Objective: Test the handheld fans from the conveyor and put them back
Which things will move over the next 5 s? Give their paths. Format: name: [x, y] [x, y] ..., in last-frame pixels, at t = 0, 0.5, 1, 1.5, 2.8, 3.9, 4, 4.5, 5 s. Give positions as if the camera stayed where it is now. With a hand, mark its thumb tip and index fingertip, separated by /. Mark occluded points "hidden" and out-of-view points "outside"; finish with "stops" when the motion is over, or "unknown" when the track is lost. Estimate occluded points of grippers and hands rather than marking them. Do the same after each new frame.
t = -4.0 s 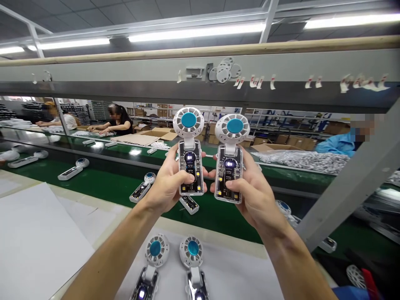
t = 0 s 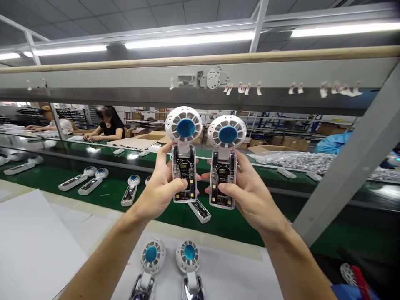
white handheld fan with blue center: [184, 155] [184, 157] [181, 156] [174, 154] [173, 178] [152, 195] stops
white handheld fan with blue center: [224, 162] [213, 165] [205, 169] [203, 171] [257, 192] [217, 216] [217, 216] [217, 216] hidden
white handheld fan with blue center: [198, 208] [198, 208] [198, 208] [198, 208] [198, 208] [122, 188] [129, 182] [168, 154] [177, 162]
white handheld fan with blue center: hidden hidden hidden hidden [210, 197] [188, 192] [186, 190] [215, 169] [234, 165]
left hand: [191, 179]/[177, 143] [192, 180]/[180, 145] [192, 176]/[179, 145] [190, 172]/[173, 144] [185, 174]/[180, 174] [142, 178]/[141, 180] [144, 176]/[143, 178] [182, 169]/[180, 152] [194, 184]/[186, 152]
right hand: [217, 179]/[223, 145] [215, 180]/[216, 148] [212, 182]/[211, 152] [212, 182]/[212, 152] [229, 184]/[231, 175] [182, 190]/[186, 189] [181, 187]/[184, 188] [211, 176]/[213, 158] [224, 182]/[229, 150]

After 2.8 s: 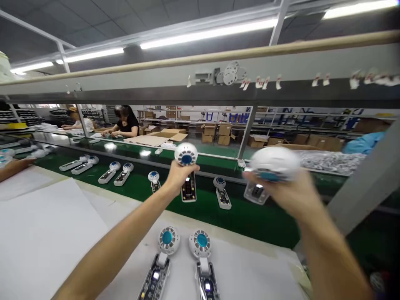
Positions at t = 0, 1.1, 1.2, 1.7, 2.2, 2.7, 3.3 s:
white handheld fan with blue center: [188, 171] [166, 188] stops
white handheld fan with blue center: [269, 173] [233, 194] [233, 194] [233, 194] hidden hidden hidden
white handheld fan with blue center: [154, 182] [142, 180] [148, 175] [189, 154] [198, 158] [197, 155] [196, 154]
white handheld fan with blue center: [221, 192] [199, 187] [198, 185] [229, 163] [249, 157] [243, 156] [240, 157]
left hand: [198, 168]/[193, 168] [156, 172]/[155, 174] [158, 170]/[157, 172] [197, 161]/[194, 146] [209, 173]/[201, 146] [205, 174]/[198, 144] [203, 177]/[197, 145]
right hand: [242, 180]/[245, 171] [193, 185]/[197, 185] [193, 183]/[195, 184] [224, 170]/[226, 154] [238, 174]/[243, 145] [232, 176]/[239, 143] [232, 176]/[238, 142]

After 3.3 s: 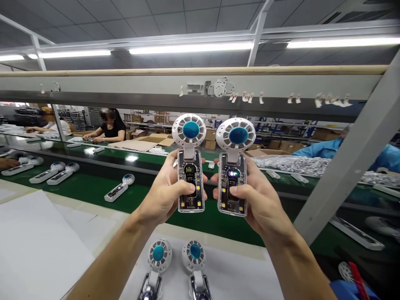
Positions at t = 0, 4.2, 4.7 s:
white handheld fan with blue center: [190, 163] [123, 185] [123, 185]
white handheld fan with blue center: hidden [182, 180] [177, 173]
white handheld fan with blue center: hidden [288, 214] [271, 211]
left hand: [199, 187]/[191, 154] [190, 178]/[190, 178] unknown
right hand: [226, 184]/[229, 150] [204, 172]/[205, 167] [259, 207]/[267, 206]

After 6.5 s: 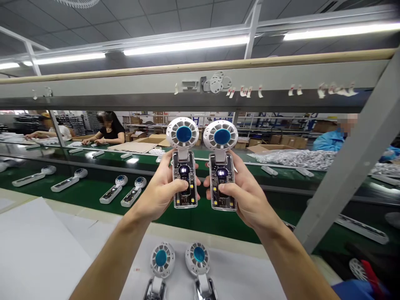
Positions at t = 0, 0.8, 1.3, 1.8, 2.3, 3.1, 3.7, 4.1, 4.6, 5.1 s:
white handheld fan with blue center: [184, 163] [169, 163] [173, 169] [108, 200] [154, 173] [170, 205] stops
white handheld fan with blue center: hidden [190, 187] [193, 190] hidden hidden [234, 208] stops
white handheld fan with blue center: hidden [210, 216] [210, 216] [210, 216] [210, 216] [199, 208] [168, 196] [143, 213] [196, 162] [202, 159]
white handheld fan with blue center: hidden hidden hidden [265, 214] [265, 214] [267, 206] [247, 204] [244, 184] [276, 160] [271, 157]
left hand: [194, 181]/[183, 150] [184, 173]/[183, 155] [187, 175]/[184, 153] [138, 152]/[133, 161] [169, 169]/[165, 173] [188, 204]/[192, 195] [168, 185]/[161, 181] [145, 212]/[136, 218] [189, 173]/[196, 176] [208, 175]/[205, 161]
right hand: [216, 183]/[220, 147] [228, 182]/[217, 158] [226, 182]/[218, 156] unknown

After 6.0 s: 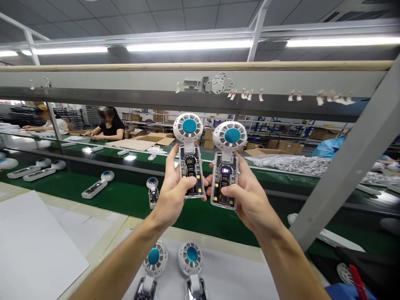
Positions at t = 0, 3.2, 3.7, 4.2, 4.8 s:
white handheld fan with blue center: [190, 155] hidden [202, 171] [188, 204] [178, 198]
white handheld fan with blue center: [227, 164] [162, 206] stops
white handheld fan with blue center: hidden [202, 186] [246, 160] [256, 158] [268, 156]
left hand: [198, 173]/[180, 144] [169, 158]/[162, 156] [186, 163]/[179, 166] [182, 192]/[177, 186] unknown
right hand: [219, 187]/[224, 149] [193, 192]/[197, 190] [245, 176]/[241, 158] [256, 178]/[247, 155] [264, 176]/[258, 154]

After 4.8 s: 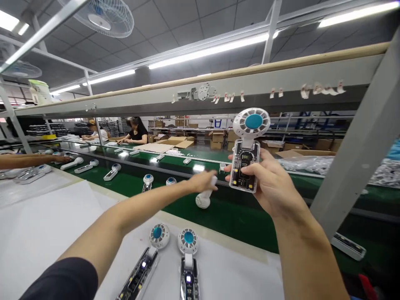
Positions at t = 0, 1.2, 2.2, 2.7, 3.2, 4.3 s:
white handheld fan with blue center: [248, 150] [177, 125] [165, 141] [180, 173] [186, 187] [170, 194]
white handheld fan with blue center: hidden [171, 149] [158, 152] [155, 149] [154, 148] [149, 150]
white handheld fan with blue center: hidden hidden hidden [190, 186] hidden [202, 194]
right hand: [240, 167]/[243, 150] [221, 169]/[226, 146] [210, 164]/[224, 146] unknown

